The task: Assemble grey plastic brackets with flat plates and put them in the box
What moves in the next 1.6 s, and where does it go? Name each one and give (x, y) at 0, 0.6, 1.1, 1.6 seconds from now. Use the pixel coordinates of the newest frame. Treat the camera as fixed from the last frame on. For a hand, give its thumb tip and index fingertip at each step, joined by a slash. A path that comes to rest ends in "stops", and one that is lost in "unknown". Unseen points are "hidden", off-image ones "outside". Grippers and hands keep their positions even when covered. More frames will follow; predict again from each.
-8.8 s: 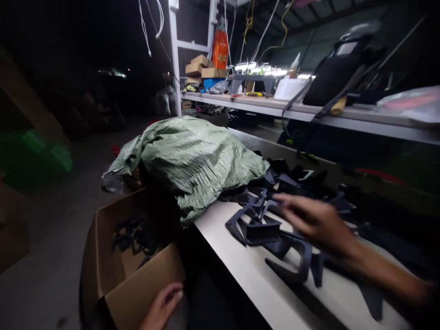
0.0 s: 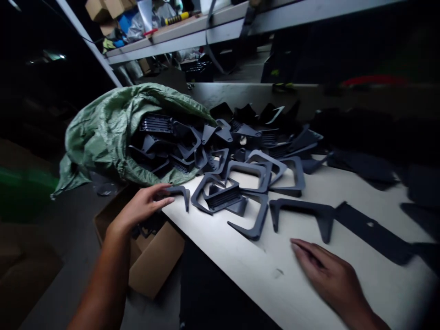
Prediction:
grey U-shaped plastic bracket: (175, 192) (181, 188) (192, 209) (210, 242)
right hand: (297, 250)/(292, 243) (299, 248)/(292, 241) (306, 247)/(297, 242) (331, 243)/(338, 226)

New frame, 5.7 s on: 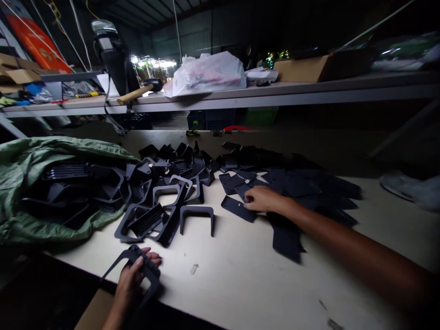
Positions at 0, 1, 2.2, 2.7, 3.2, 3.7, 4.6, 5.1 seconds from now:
grey U-shaped plastic bracket: (136, 266) (136, 273) hidden hidden (148, 304) outside (144, 319) (141, 306)
grey flat plate with keyhole: hidden hidden hidden hidden (244, 245) (246, 258) (166, 306) (161, 311)
left hand: (143, 253)/(147, 249) (140, 266)/(147, 252) unknown
right hand: (245, 205)/(247, 202) (211, 172)/(213, 166) (245, 211)/(240, 206) (250, 207)/(244, 204) (264, 247)/(261, 239) (262, 275)/(263, 254) outside/(166, 293) outside/(160, 299)

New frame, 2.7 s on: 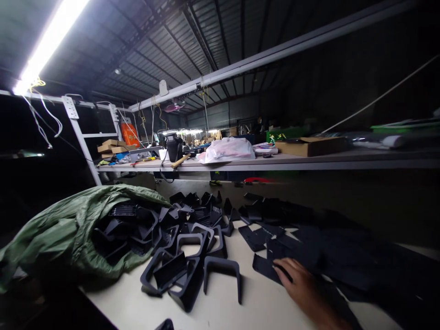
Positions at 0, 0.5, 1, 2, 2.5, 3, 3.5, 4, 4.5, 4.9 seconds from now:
grey flat plate with keyhole: hidden (277, 316) outside outside outside outside outside outside outside outside
right hand: (279, 265)/(272, 262) (301, 319)/(299, 313) outside outside outside outside outside outside outside outside

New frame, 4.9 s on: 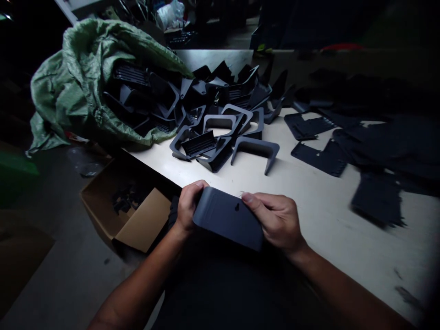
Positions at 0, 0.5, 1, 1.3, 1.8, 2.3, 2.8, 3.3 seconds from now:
grey U-shaped plastic bracket: (203, 204) (200, 202) (207, 204) (211, 198) (211, 202) (207, 200) (209, 214) (204, 212)
grey flat plate with keyhole: (229, 218) (219, 187) (221, 197) (213, 218) (216, 219) (212, 216) (228, 218) (225, 220)
left hand: (201, 180)/(206, 196) (199, 180)/(202, 191) (194, 184)/(206, 194) (212, 182)/(224, 184) (209, 185)/(212, 184) (204, 184)/(206, 184) (203, 184)/(213, 193) (204, 181)/(207, 197)
right hand: (243, 194)/(245, 216) (249, 168)/(247, 173) (222, 197)/(214, 197) (213, 228)/(218, 230) (213, 219)/(218, 223) (227, 214)/(217, 210) (230, 194)/(227, 207) (222, 200)/(220, 198)

